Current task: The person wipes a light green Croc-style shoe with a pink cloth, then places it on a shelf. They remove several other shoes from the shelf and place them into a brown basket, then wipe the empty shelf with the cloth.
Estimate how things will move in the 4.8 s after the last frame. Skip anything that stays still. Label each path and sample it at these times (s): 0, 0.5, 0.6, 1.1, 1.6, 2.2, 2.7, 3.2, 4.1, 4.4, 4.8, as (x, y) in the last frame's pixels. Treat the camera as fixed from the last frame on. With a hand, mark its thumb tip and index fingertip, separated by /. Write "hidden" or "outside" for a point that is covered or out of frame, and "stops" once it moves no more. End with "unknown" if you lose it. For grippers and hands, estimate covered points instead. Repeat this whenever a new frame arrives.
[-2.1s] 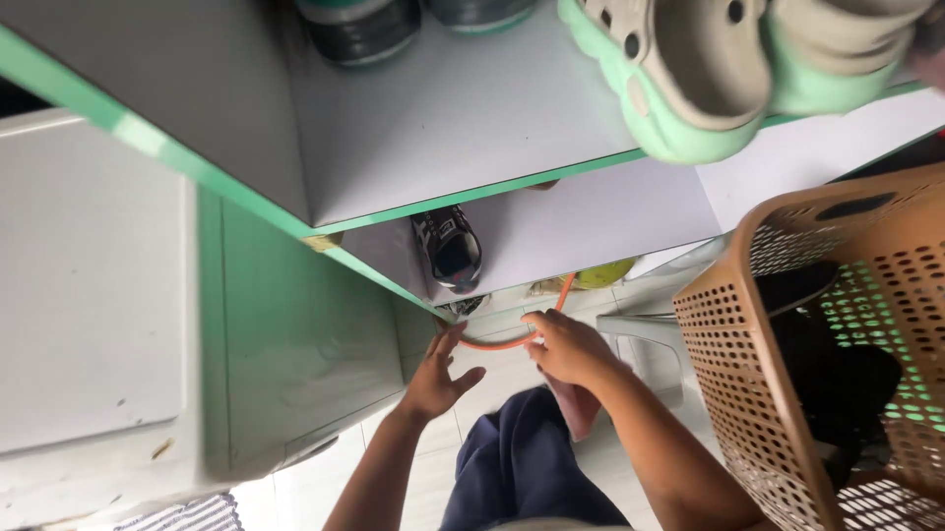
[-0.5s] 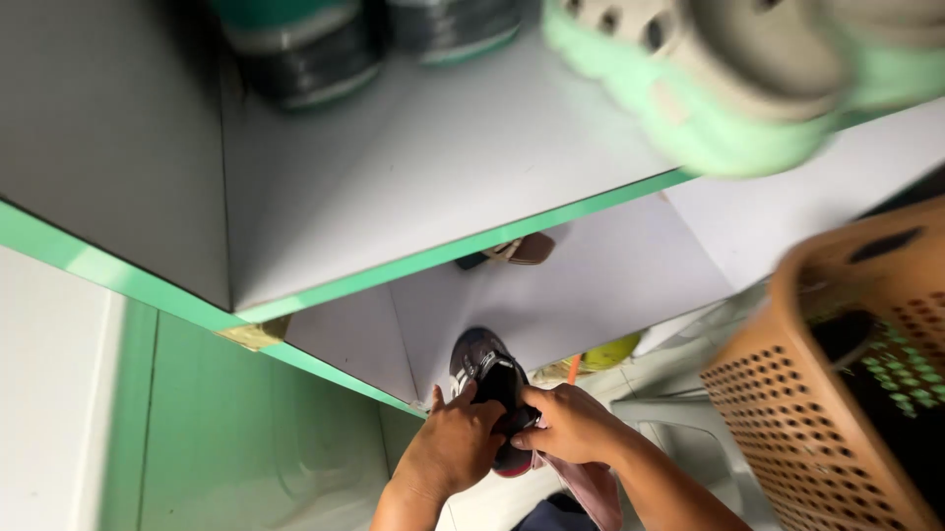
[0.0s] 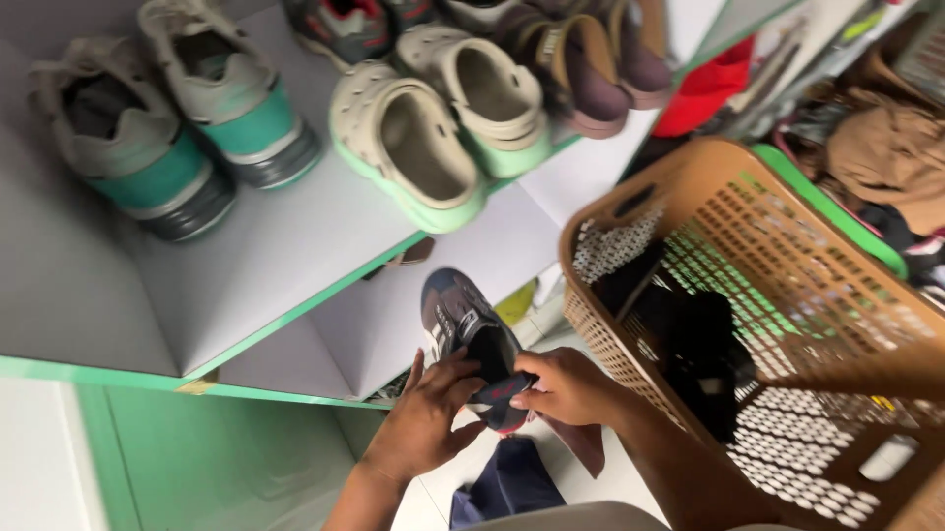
pink cloth: (580, 442) (681, 431) (697, 422) (699, 411) (510, 418) (438, 275) (411, 274) (419, 300) (454, 328) (507, 382) (597, 451)
dark sneaker with white stripes: (472, 342) (645, 268) (675, 261) (657, 316) (645, 314) hidden hidden hidden hidden hidden hidden
dark sneaker with white stripes: (376, 235) (376, 235) (376, 235) (376, 235) (376, 235) (376, 235) (378, 231) (392, 231) (424, 247) (449, 302) (499, 355)
left hand: (481, 425)/(483, 386) (606, 394)/(633, 338) (618, 383)/(651, 320) (552, 410)/(567, 375) (440, 372)/(435, 347) (361, 281)/(336, 275) (365, 280)/(336, 270) (378, 274)/(340, 252) (419, 301)/(390, 274) (455, 361)/(445, 317) (521, 418)/(502, 407)
right hand: (520, 402)/(515, 380) (654, 367)/(665, 354) (674, 353)/(687, 337) (682, 338)/(686, 319) (469, 365)/(467, 354) (385, 274)/(385, 262) (373, 265)/(343, 236) (370, 276)/(389, 255) (424, 296)/(437, 283) (468, 347)/(466, 332) (550, 418)/(563, 400)

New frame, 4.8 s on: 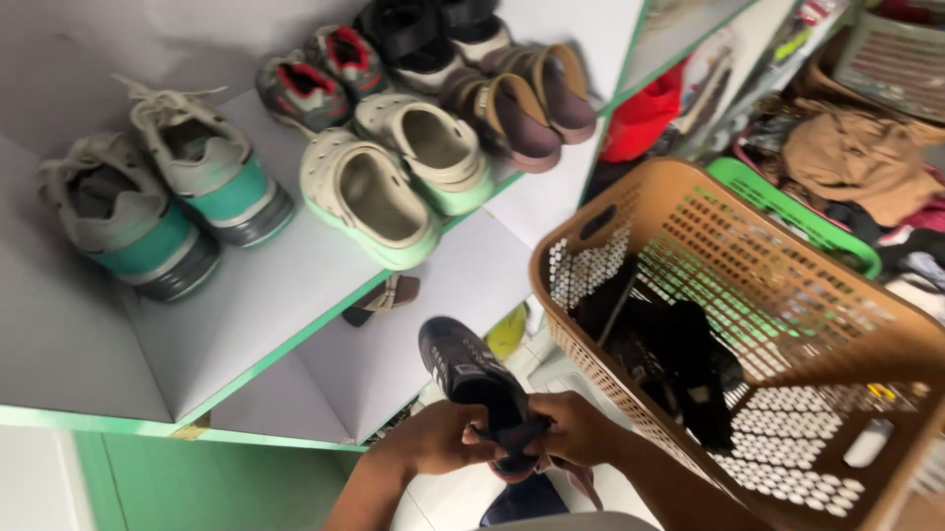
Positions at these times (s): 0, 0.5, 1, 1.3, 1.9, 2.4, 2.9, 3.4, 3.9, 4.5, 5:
pink cloth: (582, 481) (673, 471) (687, 434) (588, 453) (503, 437) (465, 317) (447, 297) (463, 331) (474, 342) (492, 398) (601, 436)
dark sneaker with white stripes: (480, 391) (641, 325) (637, 333) (627, 326) stops
brown sandal with cream straps: (390, 294) (390, 294) (390, 294) (390, 294) (390, 294) (390, 294) (364, 320) (377, 328) (396, 312) (405, 313) (497, 312)
left hand: (498, 453)/(480, 443) (611, 403)/(630, 348) (588, 413)/(605, 365) (500, 405)/(505, 378) (418, 418)/(415, 399) (401, 345)/(388, 325) (397, 327)/(373, 302) (404, 323)/(400, 307) (409, 317)/(408, 307) (427, 344)/(426, 336) (509, 403)/(512, 363)
right hand: (532, 451)/(543, 431) (651, 401)/(663, 390) (662, 351)/(684, 321) (537, 388)/(534, 367) (450, 407)/(452, 396) (414, 328)/(409, 311) (404, 313)/(389, 297) (420, 323)/(414, 306) (433, 321)/(431, 306) (452, 356)/(451, 340) (547, 374)/(540, 366)

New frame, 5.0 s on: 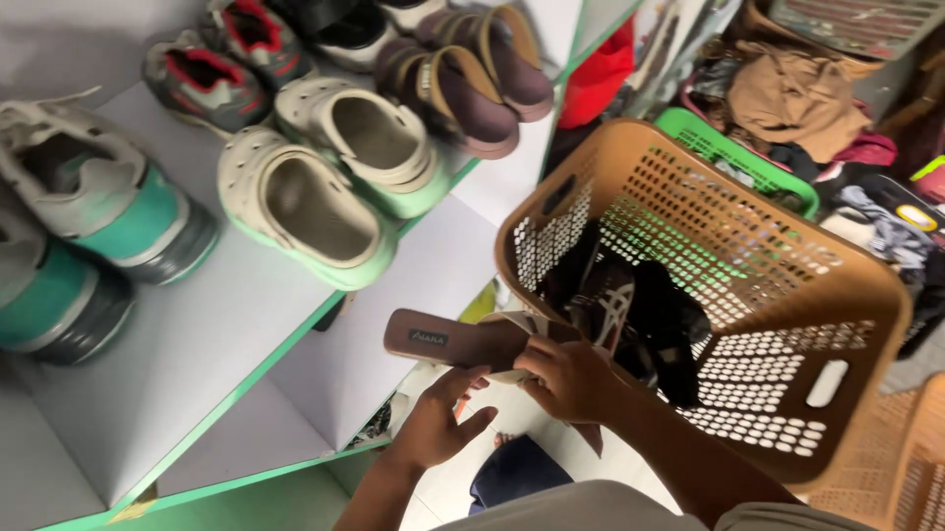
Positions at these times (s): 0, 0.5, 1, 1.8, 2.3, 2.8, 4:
pink cloth: (589, 434) (669, 421) (649, 394) (475, 412) (406, 355) (377, 318) (383, 341)
brown sandal with cream straps: (472, 342) (626, 302) (605, 323) hidden hidden hidden hidden
brown sandal with cream straps: (329, 314) (329, 314) (329, 314) (329, 314) (329, 314) (343, 322) (351, 341)
left hand: (493, 412)/(490, 368) (570, 401)/(581, 356) (509, 421)/(508, 384) (402, 403)/(392, 382) (358, 343)/(332, 324) (355, 327)/(308, 312) (347, 332)/(322, 310)
right hand: (528, 377)/(520, 369) (639, 343)/(645, 329) (608, 323)/(619, 308) (424, 397)/(426, 385) (372, 331)/(378, 310) (350, 295)/(370, 271) (346, 320)/(345, 311)

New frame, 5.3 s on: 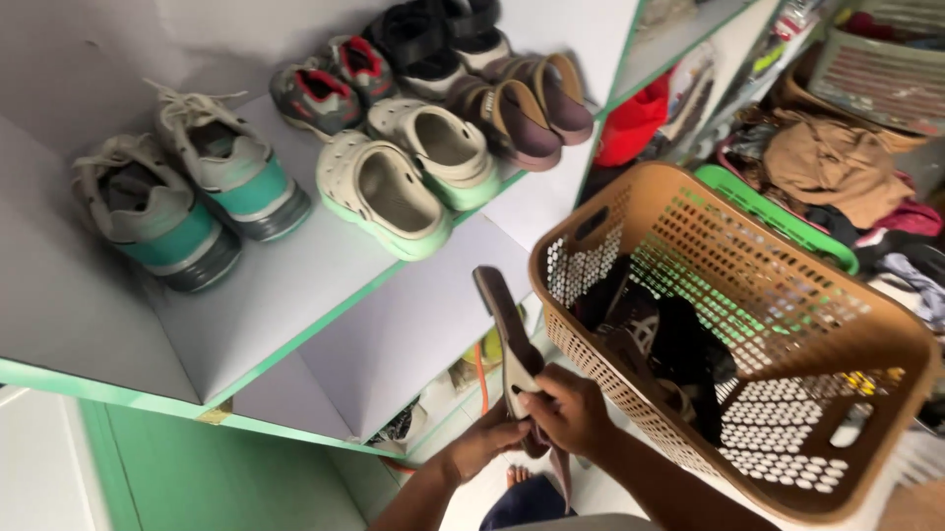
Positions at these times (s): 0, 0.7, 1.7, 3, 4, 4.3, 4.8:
pink cloth: (561, 469) (687, 429) (512, 392) (427, 426) (471, 379) (465, 325) (450, 332)
brown sandal with cream straps: (515, 354) (629, 343) hidden hidden hidden hidden hidden
left hand: (530, 428)/(547, 408) (634, 423)/(621, 345) (464, 405)/(487, 400) (395, 430)/(397, 434) (428, 420)/(416, 405) (420, 417)/(404, 391) (415, 412)/(398, 378)
right hand: (527, 392)/(545, 407) (625, 352)/(632, 348) (537, 381)/(545, 363) (450, 380)/(448, 340) (470, 357)/(472, 359) (472, 343)/(468, 324) (437, 358)/(433, 338)

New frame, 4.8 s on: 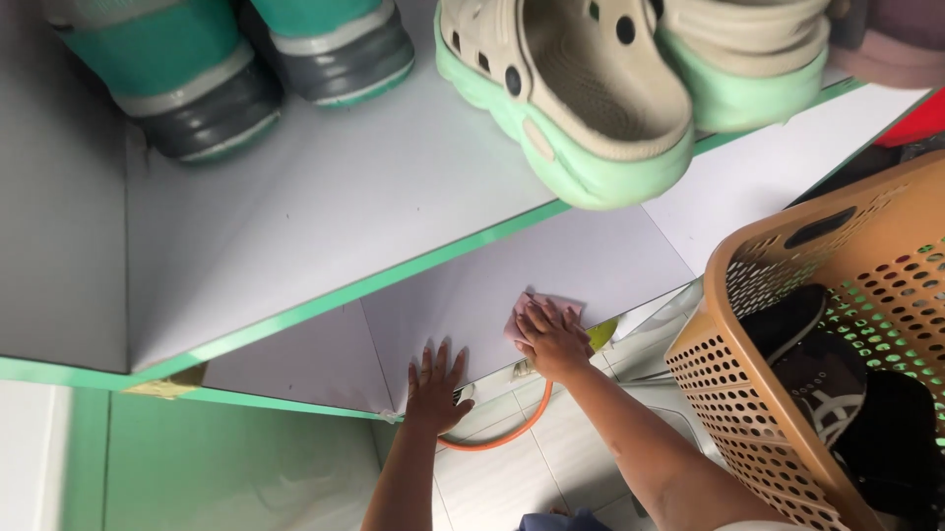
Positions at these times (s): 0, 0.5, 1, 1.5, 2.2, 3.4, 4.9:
pink cloth: (540, 316) (533, 279) (532, 282) (536, 278) (537, 280) (456, 270) (478, 203)
left hand: (473, 402)/(463, 353) (472, 387)/(471, 352) (476, 388)/(472, 356) (474, 381)/(474, 348) (491, 397)/(486, 337) (495, 380)/(493, 335) (514, 331)/(511, 304)
right hand: (515, 342)/(516, 316) (511, 295)/(505, 272) (511, 299)/(517, 279) (516, 295)/(519, 272) (515, 296)/(520, 272) (450, 294)/(438, 284) (481, 214)/(461, 211)

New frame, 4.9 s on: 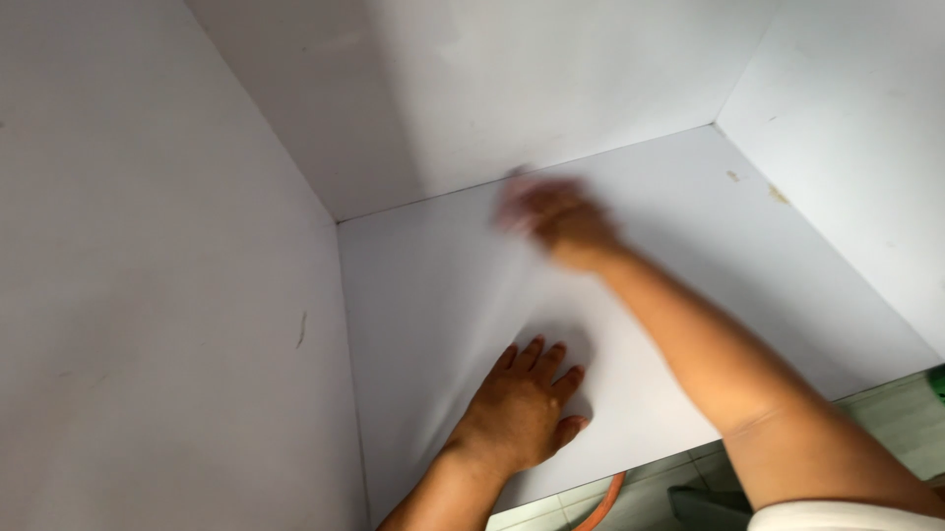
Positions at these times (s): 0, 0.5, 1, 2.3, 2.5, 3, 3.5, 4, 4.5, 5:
pink cloth: (539, 204) (468, 233) (371, 236) (408, 367) (481, 441) (623, 290) (577, 355) (649, 344) (638, 320) (724, 256)
left hand: (582, 421)/(578, 370) (530, 491)/(507, 400) (535, 482)/(502, 401) (527, 513)/(510, 456) outside/(460, 440) (505, 503)/(473, 412) outside/(465, 415) (515, 500)/(477, 405) (508, 481)/(481, 408) (501, 470)/(479, 400)
right hand: (542, 222)/(510, 214) (469, 257)/(458, 239) (359, 258)/(345, 235) (413, 413)/(369, 391) outside/(412, 517) (580, 307)/(587, 270) (551, 393)/(515, 360) (625, 358)/(590, 360) (626, 352)/(594, 347) (681, 266)/(694, 231)

